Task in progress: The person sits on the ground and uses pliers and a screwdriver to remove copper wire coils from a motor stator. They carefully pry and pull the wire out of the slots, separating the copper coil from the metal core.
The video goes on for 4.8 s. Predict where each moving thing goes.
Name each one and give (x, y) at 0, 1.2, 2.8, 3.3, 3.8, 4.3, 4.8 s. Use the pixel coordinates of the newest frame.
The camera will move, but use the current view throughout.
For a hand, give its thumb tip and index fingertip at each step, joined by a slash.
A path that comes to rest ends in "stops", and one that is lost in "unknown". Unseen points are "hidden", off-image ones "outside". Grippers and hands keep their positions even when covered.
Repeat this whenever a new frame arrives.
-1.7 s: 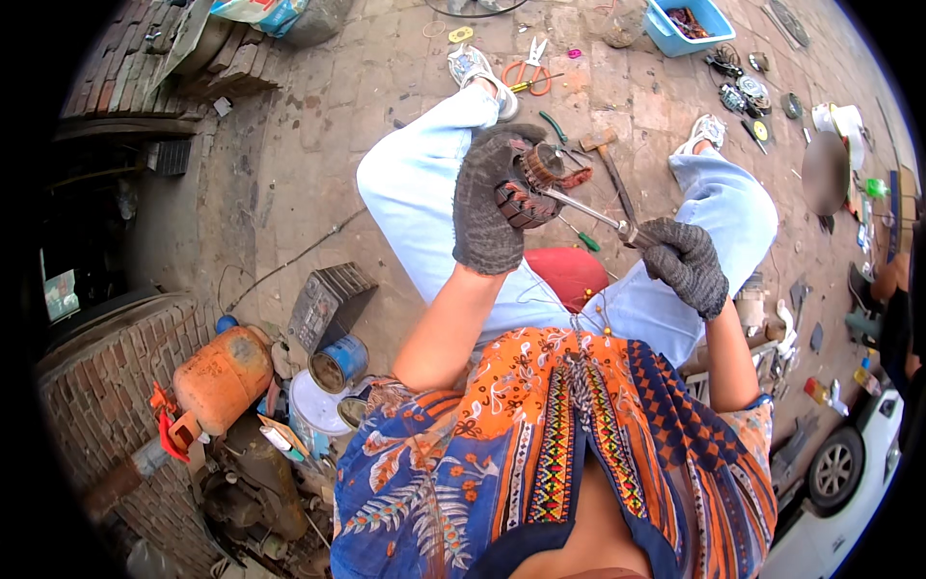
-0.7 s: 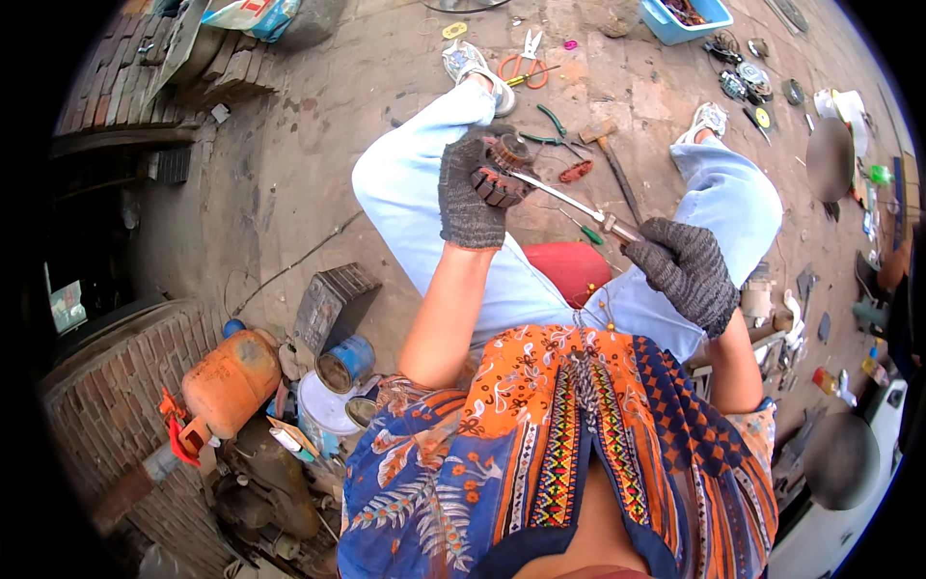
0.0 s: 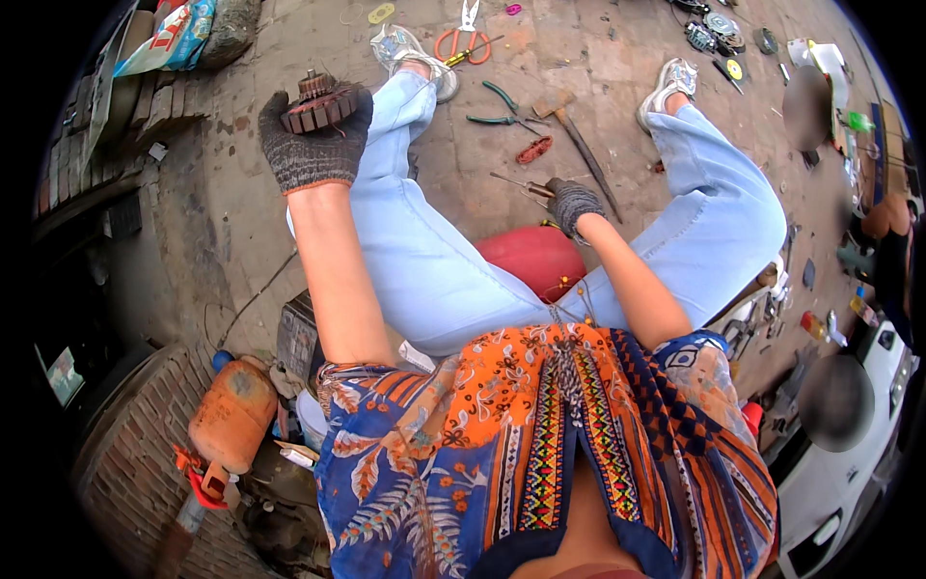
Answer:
copper-wound motor core: (320, 106) (379, 160) (455, 144) (451, 162) (456, 171) (503, 197) (501, 178)
yellow and black screwdriver: (463, 55) (477, 64) (527, 272) (492, 378) (511, 394) (515, 423) (549, 333)
left hand: (276, 100)/(317, 79) (318, 160)/(363, 134) (422, 120)/(424, 85) (432, 153)/(430, 106) (454, 161)/(432, 110) (444, 169)/(484, 122) (428, 135)/(485, 125)
right hand: (554, 200)/(553, 189) (496, 73)/(498, 87) (634, 214)/(619, 190) (620, 268)/(599, 244) (620, 281)/(614, 230) (616, 266)/(601, 248) (613, 217)/(604, 215)

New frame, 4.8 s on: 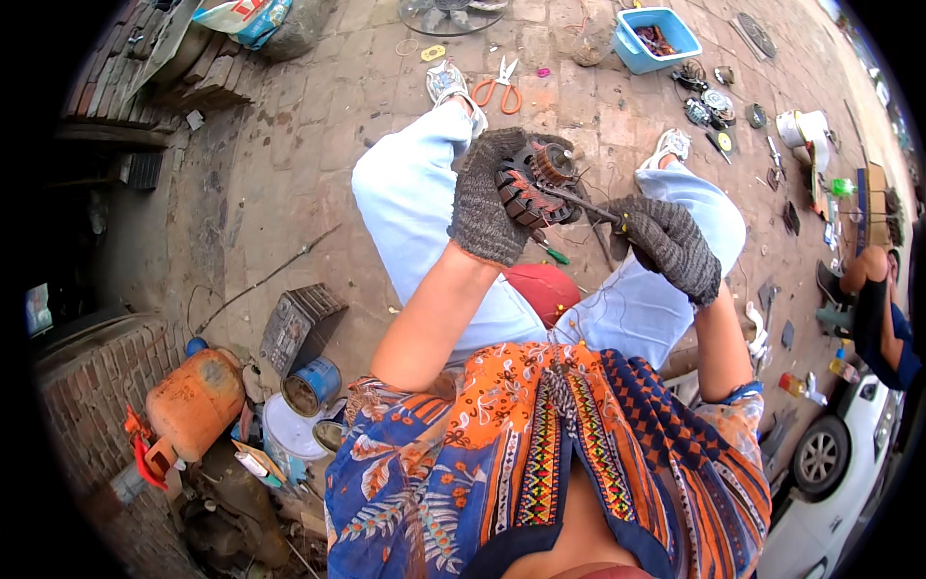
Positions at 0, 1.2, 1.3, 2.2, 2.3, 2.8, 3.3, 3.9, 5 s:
copper-wound motor core: (534, 185) (545, 190) (536, 176) (527, 175) (528, 179) (526, 174) (529, 174) (526, 168) (547, 208)
yellow and black screwdriver: (611, 217) (616, 210) (610, 206) (614, 230) (613, 230) (618, 231) (613, 234) (605, 235) (607, 244)
left hand: (483, 140)/(530, 140) (510, 144)/(551, 149) (497, 139)/(540, 139) (480, 139)/(513, 128) (482, 139)/(518, 130) (486, 136)/(511, 133) (481, 139)/(512, 130) (486, 141)/(509, 128) (503, 159)/(552, 163)
right hand: (622, 221)/(612, 227) (606, 226)/(619, 214) (604, 223)/(618, 212) (607, 255)/(624, 231) (607, 255)/(624, 230) (616, 255)/(623, 234) (623, 242)/(610, 262) (614, 248)/(598, 263) (605, 263)/(608, 249)

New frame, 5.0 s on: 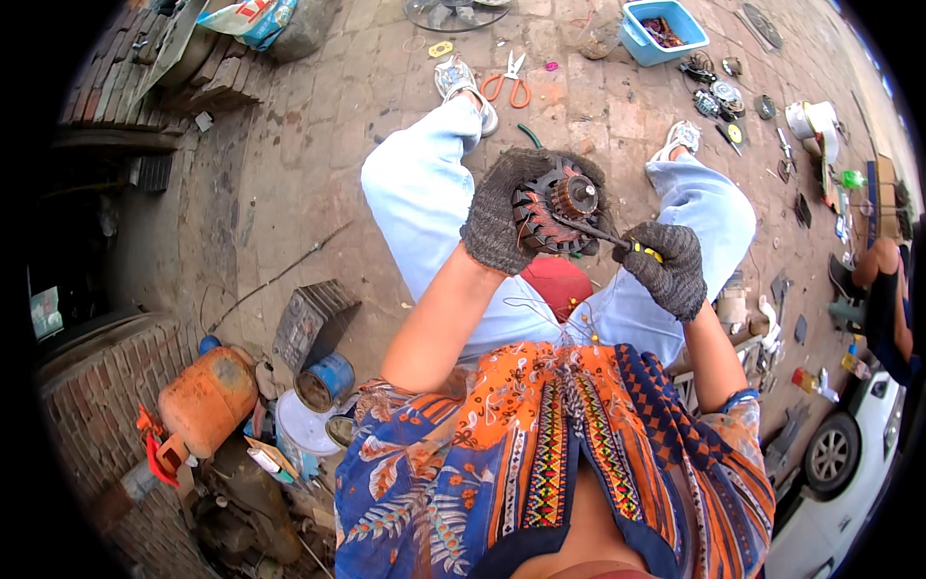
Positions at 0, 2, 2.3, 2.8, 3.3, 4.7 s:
copper-wound motor core: (558, 207) (549, 163) (541, 149) (544, 145) (532, 133) (561, 150)
yellow and black screwdriver: (621, 243) (596, 241) (596, 232) (622, 237) (616, 210) (633, 145)
left hand: (513, 158)/(563, 161) (512, 134)/(525, 117) (529, 132)/(522, 108) (582, 192)/(539, 101) (565, 169)/(519, 83) (593, 201)/(549, 91)
right hand: (619, 262)/(622, 247) (613, 253)/(584, 250) (602, 252)/(583, 223) (629, 252)/(612, 217) (621, 248)/(620, 206) (591, 181)/(596, 168)

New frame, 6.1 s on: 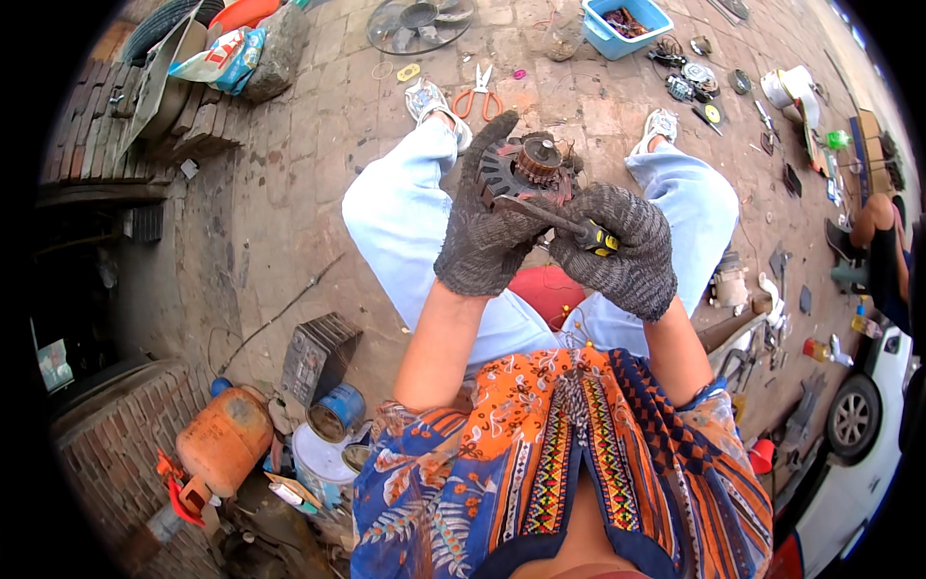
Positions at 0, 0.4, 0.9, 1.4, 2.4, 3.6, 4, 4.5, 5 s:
copper-wound motor core: (527, 172) (434, 131) (391, 97) (394, 114) (418, 86) (523, 74) (530, 77) (544, 88) (552, 90)
yellow and black screwdriver: (577, 230) (641, 171) (602, 191) (630, 204) stops
green-handled needle-nose pliers: hidden (525, 168) (525, 168) (525, 168) (618, 147) (606, 201) (602, 203) (611, 203) (601, 203)
left hand: (538, 195)/(509, 120) (447, 141)/(444, 119) (366, 84)/(380, 80) (379, 101)/(388, 95) (434, 90)/(411, 62) (566, 103)/(515, 38) (566, 113)/(528, 36) (563, 123)/(551, 47) (566, 87)/(559, 58)
right hand: (554, 255)/(562, 214) (650, 185)/(639, 172) (597, 219)/(618, 210) (556, 238)/(561, 241) (583, 198)/(592, 164) (624, 233)/(588, 234) (644, 240)/(582, 216) (650, 233)/(595, 220) (603, 228)/(588, 244)

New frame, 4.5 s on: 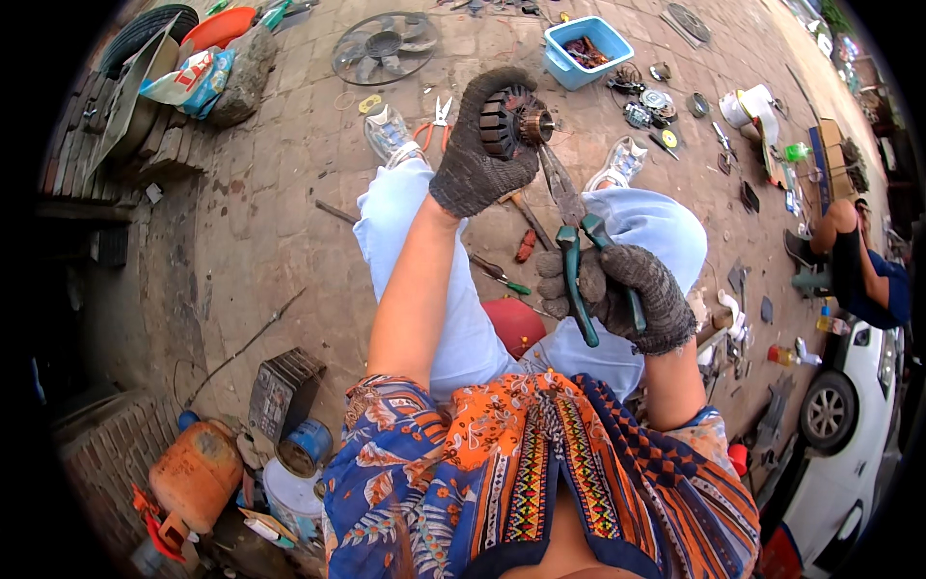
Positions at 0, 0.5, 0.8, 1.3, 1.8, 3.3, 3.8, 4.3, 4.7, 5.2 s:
copper-wound motor core: (512, 122) (520, 123) (514, 127) (504, 138) (514, 132) (527, 157) (467, 122) (477, 122) (478, 119) (518, 139)
green-handled needle-nose pliers: (576, 226) (567, 227) (547, 223) (550, 226) (560, 219) (588, 206) (540, 239) (488, 257) stops
left hand: (529, 155)/(521, 82) (533, 120)/(526, 93) (492, 106)/(500, 95) (475, 100)/(505, 105) (474, 98)/(504, 100) (495, 106)/(535, 126) (423, 104)/(474, 85) (437, 104)/(472, 89) (449, 101)/(468, 81) (493, 115)/(503, 102)
right hand: (613, 251)/(561, 244) (568, 250)/(555, 266) (527, 263)/(525, 265) (534, 266)/(538, 239) (546, 262)/(556, 243) (592, 241)/(582, 194) (535, 270)/(538, 253) (533, 163)/(511, 159) (557, 140)/(536, 130) (547, 159)/(553, 170)

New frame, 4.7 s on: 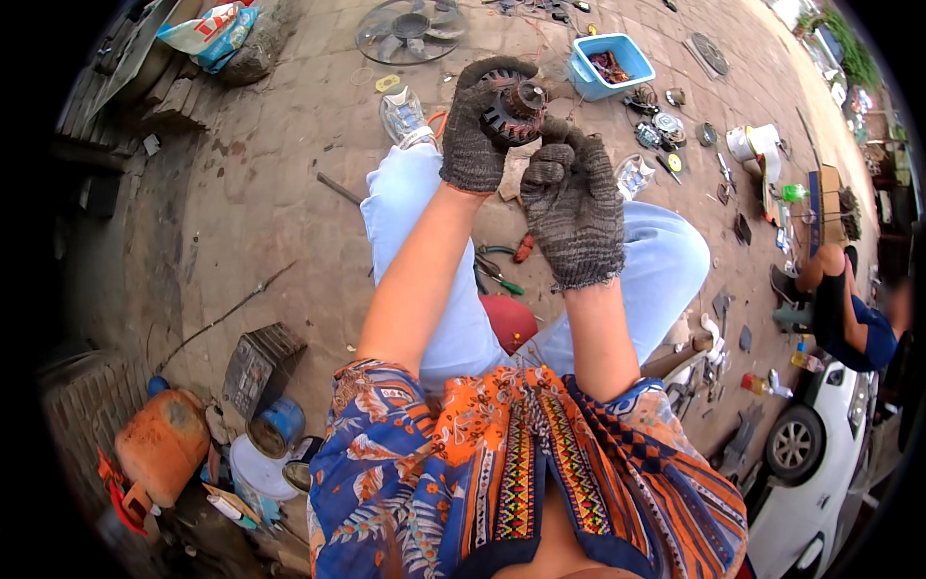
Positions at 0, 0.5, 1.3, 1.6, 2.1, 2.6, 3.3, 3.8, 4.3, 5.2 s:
copper-wound motor core: (515, 110) (546, 137) (550, 140) (550, 141) (551, 137) (551, 137) (552, 121) (525, 125) (437, 177) (429, 235)
left hand: (490, 87)/(512, 71) (525, 110)/(537, 99) (528, 122)/(533, 114) (527, 99)/(530, 123) (526, 112)/(532, 116) (522, 112)/(534, 106) (529, 96)/(526, 89) (498, 87)/(524, 93) (441, 162)/(437, 168) (441, 212)/(431, 205)
right hand: (591, 144)/(572, 131) (575, 161)/(580, 172) (571, 159)/(578, 179) (617, 179)/(624, 174) (562, 167)/(571, 155) (582, 163)/(579, 152) (585, 162)/(581, 151) (675, 168)/(670, 154) (611, 238)/(608, 230) (453, 285)/(455, 275)

